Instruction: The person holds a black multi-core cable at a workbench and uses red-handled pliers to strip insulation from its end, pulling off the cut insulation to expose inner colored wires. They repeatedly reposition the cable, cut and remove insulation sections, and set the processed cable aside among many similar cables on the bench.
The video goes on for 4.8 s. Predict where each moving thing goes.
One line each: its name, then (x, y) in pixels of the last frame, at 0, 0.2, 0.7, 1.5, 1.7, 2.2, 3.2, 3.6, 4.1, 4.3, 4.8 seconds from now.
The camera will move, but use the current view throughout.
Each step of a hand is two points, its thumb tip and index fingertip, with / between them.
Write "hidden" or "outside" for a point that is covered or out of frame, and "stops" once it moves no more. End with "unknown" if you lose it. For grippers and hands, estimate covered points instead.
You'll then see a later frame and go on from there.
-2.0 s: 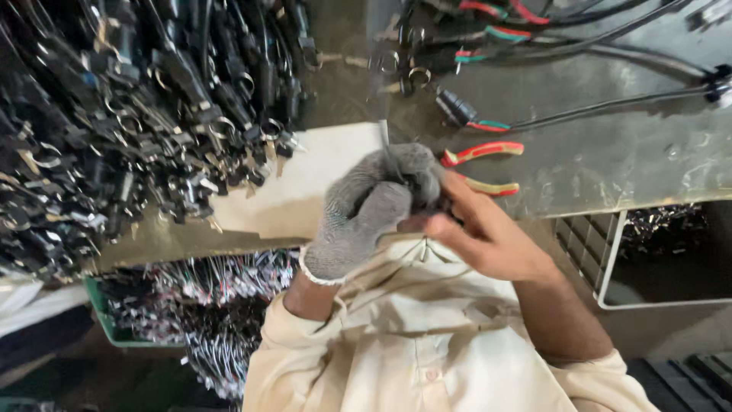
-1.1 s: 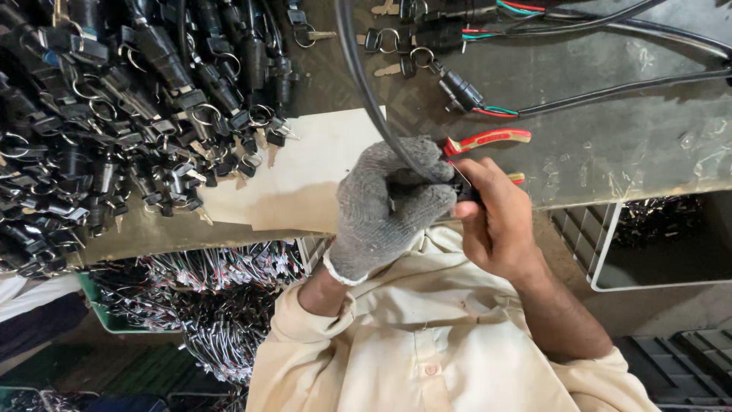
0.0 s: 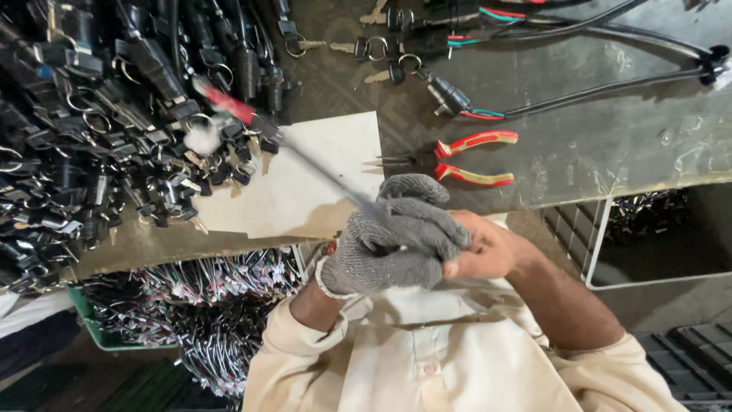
red-handled pliers: (444, 158) (444, 158) (447, 161) (449, 194) (453, 192) (450, 197) (451, 204) (442, 208) (433, 199) (424, 182) (446, 157)
black cable with key switch: (337, 183) (420, 128) (433, 115) (514, 179) (521, 188) (500, 190) (483, 136) (481, 150) (468, 171) (422, 138) hidden
left hand: (437, 274)/(441, 260) (438, 222)/(443, 200) (397, 193)/(408, 173) (408, 232)/(408, 187) (403, 222)/(407, 173) (411, 230)/(409, 165) (400, 214)/(397, 174) (417, 237)/(400, 171) (410, 230)/(400, 170) (359, 195)/(331, 143) (405, 186)/(374, 99)
right hand: (449, 268)/(415, 236) (446, 222)/(431, 180) (436, 184)/(469, 143) (448, 190)/(446, 164) (430, 187)/(463, 177) (418, 191)/(463, 184) (441, 204)/(455, 188) (418, 194)/(443, 183) (420, 208)/(427, 180) (403, 197)/(428, 162) (508, 134)/(503, 118)

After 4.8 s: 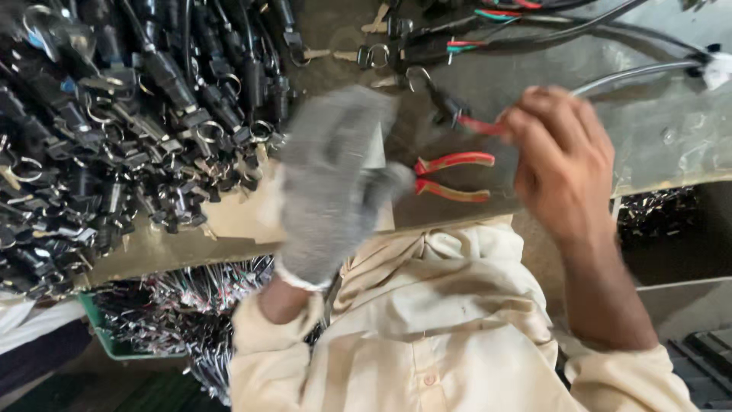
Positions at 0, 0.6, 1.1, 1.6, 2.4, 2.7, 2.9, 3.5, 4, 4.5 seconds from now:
black cable with key switch: (566, 101) (482, 187) (430, 254) (515, 251) (371, 146) (339, 172) (334, 190) (324, 196) (401, 106) (328, 231)
left hand: (408, 188)/(375, 103) (445, 256)/(452, 239) (381, 209)/(428, 171) (477, 310)/(478, 281) (410, 190)/(413, 161) (411, 196)/(404, 171) (414, 202)/(407, 183) (435, 221)/(418, 180) (443, 220)/(425, 167) (431, 268)/(445, 233)
right hand: (509, 135)/(503, 119) (507, 203)/(471, 189) (445, 276)/(431, 261) (533, 284)/(488, 227) (423, 202)/(449, 137) (437, 211)/(448, 175) (457, 213)/(438, 188) (445, 216)/(436, 179) (455, 207)/(436, 208) (444, 251)/(416, 238)

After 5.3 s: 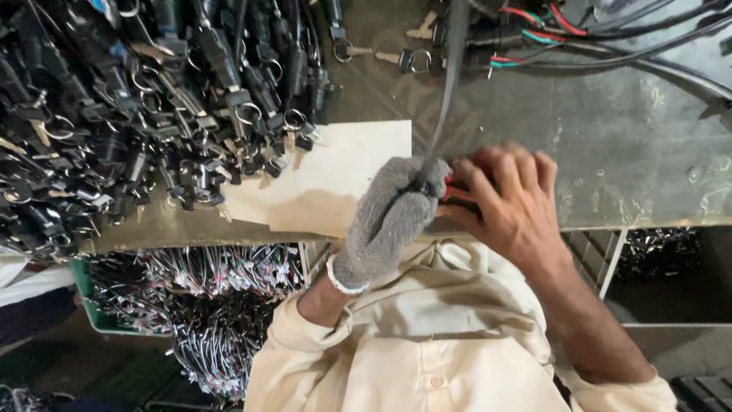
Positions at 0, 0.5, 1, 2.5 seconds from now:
red-handled pliers: (453, 188) (495, 198) (487, 204) (479, 225)
black cable with key switch: (444, 109) (528, 142) (510, 138) (553, 192)
left hand: (419, 199)/(430, 173) (470, 246)/(460, 180) (445, 247)/(437, 179) (441, 256)/(454, 189)
right hand: (445, 208)/(467, 159) (480, 210)/(481, 180) (458, 205)/(476, 180) (446, 214)/(463, 195)

